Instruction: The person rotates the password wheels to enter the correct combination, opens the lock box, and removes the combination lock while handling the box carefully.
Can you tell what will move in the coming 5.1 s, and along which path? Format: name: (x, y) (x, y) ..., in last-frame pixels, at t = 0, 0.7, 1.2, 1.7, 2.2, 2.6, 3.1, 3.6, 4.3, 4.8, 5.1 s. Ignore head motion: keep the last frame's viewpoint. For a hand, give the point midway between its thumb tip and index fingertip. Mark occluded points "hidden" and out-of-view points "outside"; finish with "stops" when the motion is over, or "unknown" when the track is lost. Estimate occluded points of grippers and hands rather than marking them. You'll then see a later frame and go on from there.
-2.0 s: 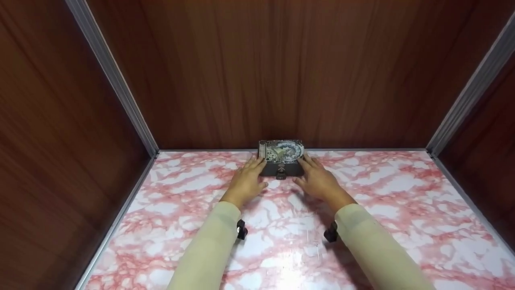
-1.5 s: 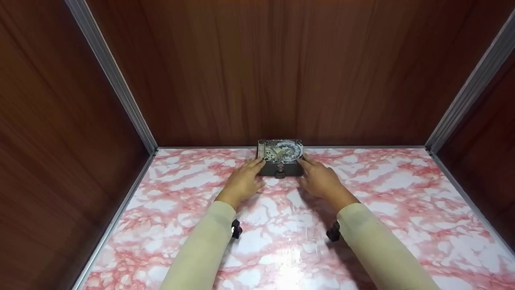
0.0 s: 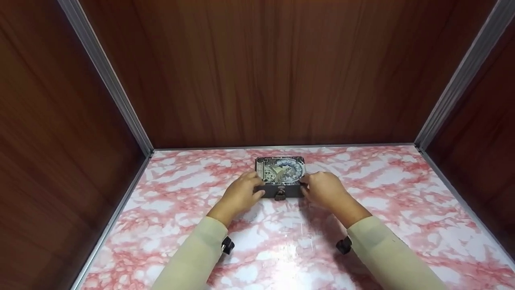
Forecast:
left hand: (269, 186) (270, 191) (273, 199) (278, 205) (281, 202) (283, 201) (284, 200) (284, 196) stops
right hand: (308, 184) (311, 187) (301, 189) (294, 208) (291, 206) (293, 207) (289, 201) (289, 195) stops

